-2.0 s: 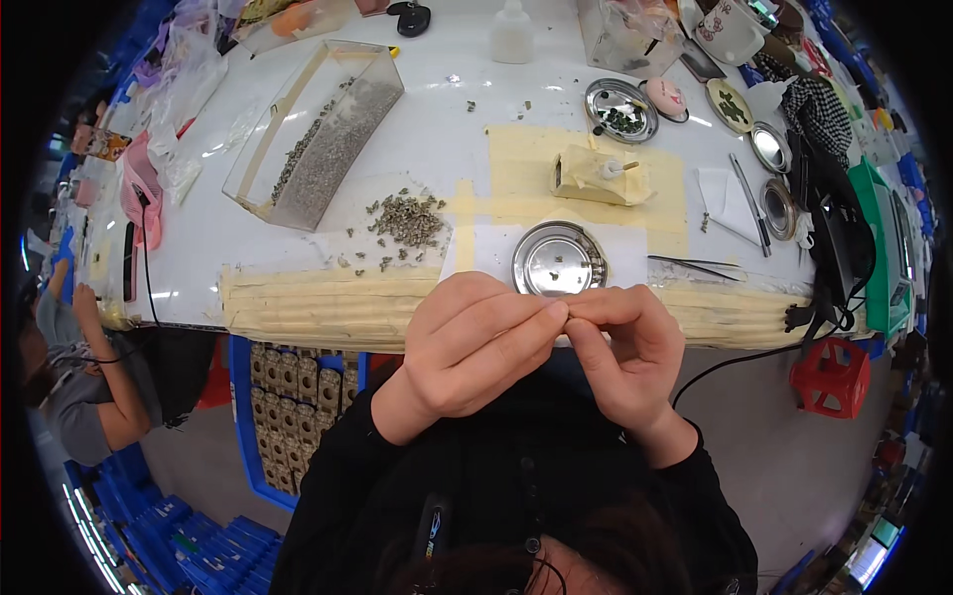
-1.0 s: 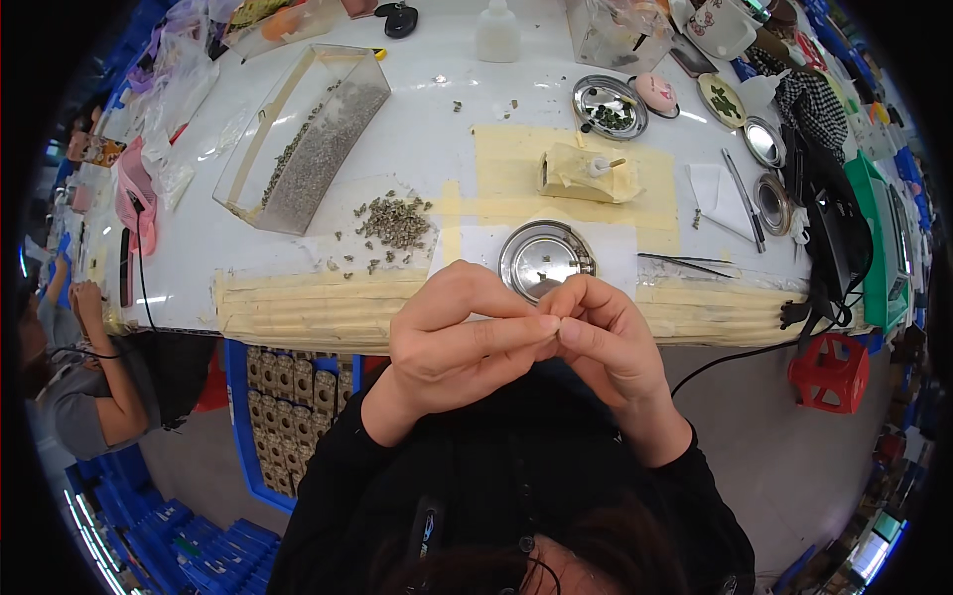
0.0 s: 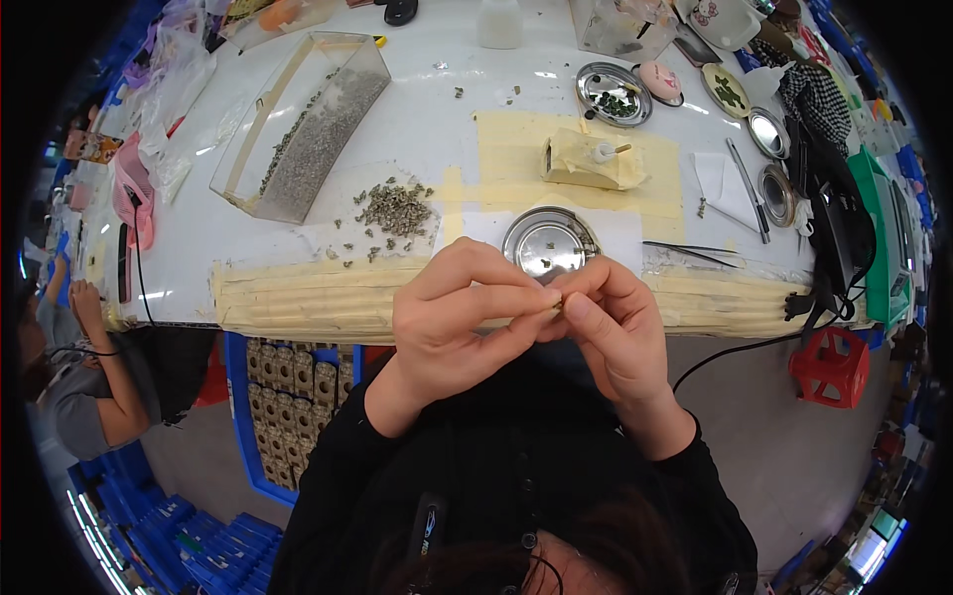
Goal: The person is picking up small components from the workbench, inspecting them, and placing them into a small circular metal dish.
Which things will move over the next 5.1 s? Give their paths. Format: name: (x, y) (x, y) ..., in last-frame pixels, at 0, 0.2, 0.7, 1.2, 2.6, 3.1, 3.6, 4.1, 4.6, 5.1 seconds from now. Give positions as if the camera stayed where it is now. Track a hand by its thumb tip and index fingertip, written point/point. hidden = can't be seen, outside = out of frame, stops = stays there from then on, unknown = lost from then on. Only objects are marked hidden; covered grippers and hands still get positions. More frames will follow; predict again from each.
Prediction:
small metal jewelry component: (561, 303) (562, 296) (560, 299) (554, 304) (543, 265) (537, 271) (540, 272) (539, 272) (534, 266) (531, 268)
glue applicator needle with tan handle: (618, 150) (618, 150) (618, 150) (618, 150) (618, 150) (625, 230) (583, 258) (578, 257) (641, 143) (620, 148)
left hand: (538, 316)/(553, 297) (534, 309)/(553, 292) (536, 306)/(548, 288) (536, 312)/(543, 293) (528, 283)/(531, 259) (525, 284)/(527, 261) (528, 284)/(530, 261) (524, 282)/(529, 260) (523, 280)/(525, 257) (513, 275)/(521, 257)
right hand: (573, 304)/(560, 300) (575, 301)/(566, 293) (573, 298)/(563, 291) (576, 292)/(556, 286) (642, 161)/(648, 144) (643, 224)/(657, 208) (620, 251)/(603, 232) (611, 252)/(599, 234) (656, 144)/(667, 142) (541, 275)/(551, 263)

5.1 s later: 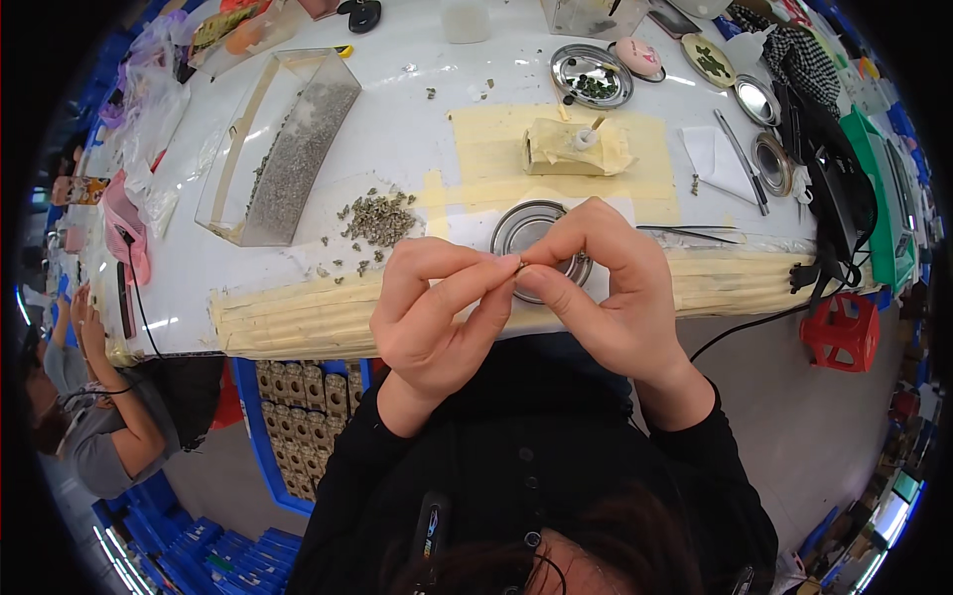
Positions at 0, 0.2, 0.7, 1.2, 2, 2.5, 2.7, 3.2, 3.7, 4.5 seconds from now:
small metal jewelry component: (520, 268) (517, 272) (526, 284) (532, 285) (535, 291) (535, 288) (533, 279) (536, 289) stops
left hand: (503, 275)/(507, 259) (490, 276)/(501, 261) (506, 289)/(508, 271) (508, 290)/(514, 275) (515, 294)/(521, 278) (517, 294)/(522, 276) (512, 286)/(521, 273) (521, 294)/(524, 279) (507, 306)/(527, 280) (516, 295)/(524, 282)
right hand: (530, 275)/(539, 261) (529, 275)/(538, 264) (529, 284)/(533, 283) (540, 284)/(540, 282) (545, 284)/(541, 284) (542, 287)/(547, 286) (543, 280)/(554, 276) (547, 287)/(535, 286) (537, 301)/(532, 287) (548, 282)/(538, 283)

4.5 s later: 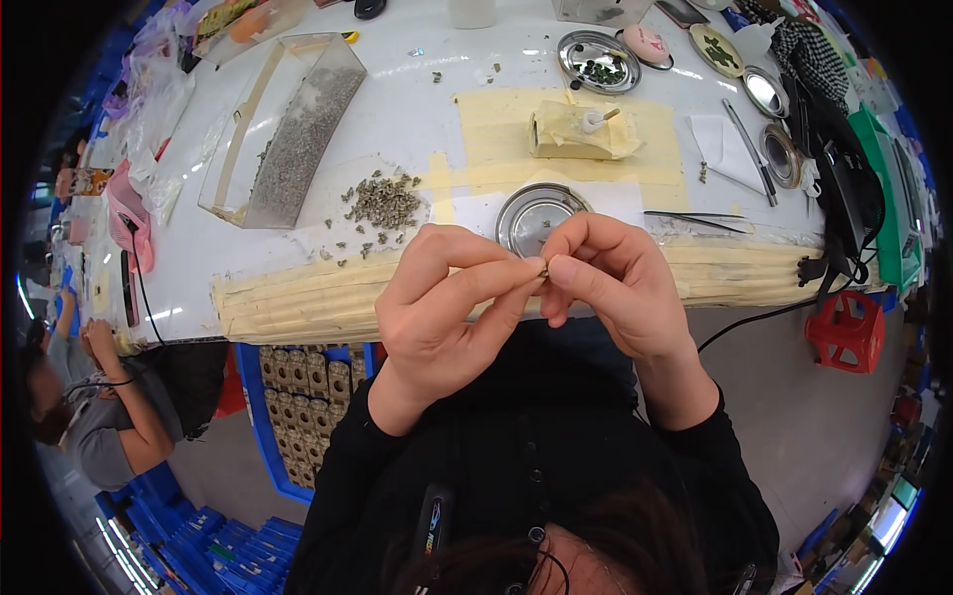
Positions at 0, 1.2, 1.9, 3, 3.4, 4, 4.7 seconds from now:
small metal jewelry component: (543, 272) (545, 263) (547, 275) (557, 267) (542, 272) (567, 285) (545, 272)
left hand: (522, 278)/(531, 263) (523, 268)/(535, 255) (528, 278)/(534, 266) (538, 276)/(545, 264) (520, 277)/(531, 267) (547, 293)/(553, 274) (526, 284)/(531, 268)
right hand: (555, 265)/(545, 266) (552, 276)/(554, 258) (563, 271)/(549, 268) (569, 267)/(567, 243) (560, 268)/(560, 261) (587, 277)/(567, 257) (559, 277)/(566, 269)

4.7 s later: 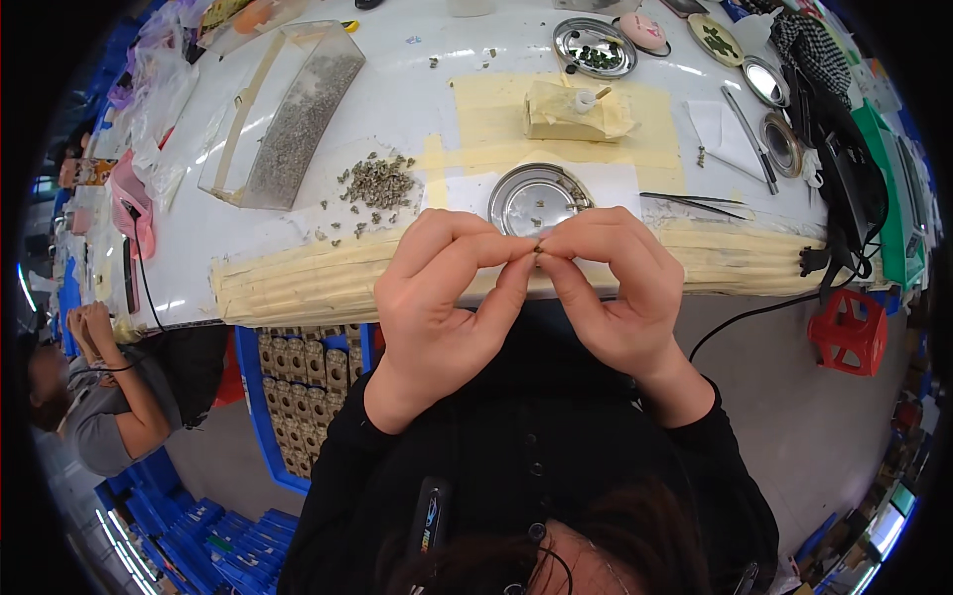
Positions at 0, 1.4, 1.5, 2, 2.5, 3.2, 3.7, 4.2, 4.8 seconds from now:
small metal jewelry component: (536, 250) (582, 244) (594, 243) (591, 180) (615, 176) (569, 248) (551, 251) (548, 250) (545, 267)
left hand: (517, 263)/(521, 246) (557, 252)/(555, 243) (567, 260)/(565, 252) (579, 190)/(568, 188) (602, 187)/(594, 190) (544, 252)/(550, 238) (531, 255)/(534, 242) (528, 250)/(532, 243) (535, 271)/(534, 256)
right hand: (550, 255)/(557, 246) (596, 234)/(575, 236) (604, 234)/(577, 241) (472, 394)/(449, 374) (423, 392)/(414, 367) (579, 258)/(578, 241) (560, 260)/(564, 245) (552, 254)/(554, 245) (559, 258)/(544, 260)

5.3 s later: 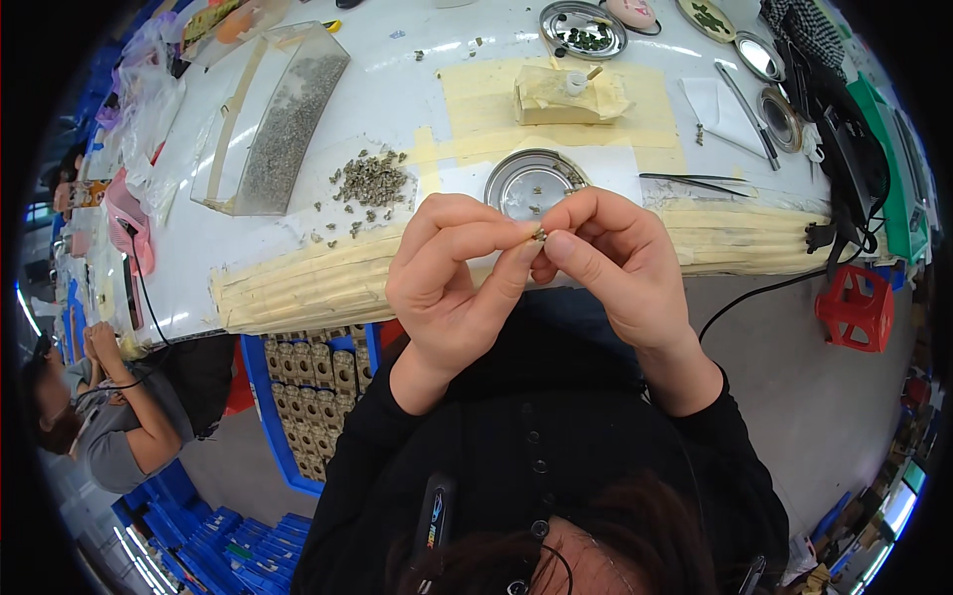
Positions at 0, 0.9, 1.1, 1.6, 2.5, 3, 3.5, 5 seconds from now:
small metal jewelry component: (539, 235) (536, 232) (533, 234) (541, 247) (527, 220) (535, 231) (542, 237) (550, 250)

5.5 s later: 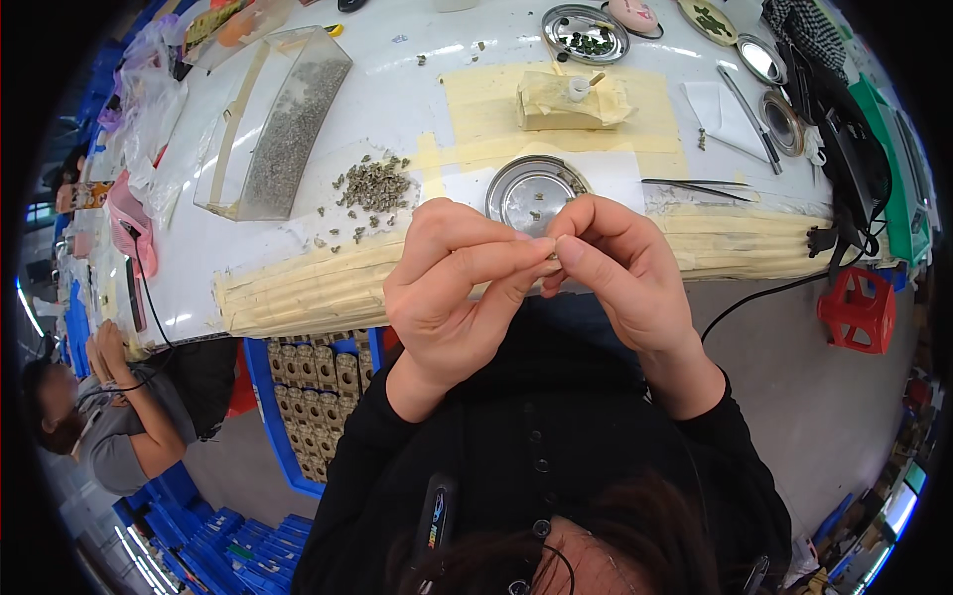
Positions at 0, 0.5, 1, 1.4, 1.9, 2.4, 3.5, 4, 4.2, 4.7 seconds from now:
left hand: (545, 262)/(540, 244) (547, 271)/(545, 251) (538, 253)/(540, 242) (530, 254)/(536, 239) (536, 267)/(539, 251) (542, 267)/(542, 249) (453, 198)/(447, 183) (400, 215)/(394, 209) (399, 204)/(392, 199) (395, 202)/(388, 201)
right hand: (563, 246)/(552, 249) (564, 250)/(554, 253) (564, 254)/(570, 242) (562, 243)/(559, 239) (570, 247)/(555, 254) (570, 247)/(551, 252) (646, 202)/(632, 202) (640, 199)/(627, 199) (632, 208)/(619, 208) (610, 226)/(599, 225)

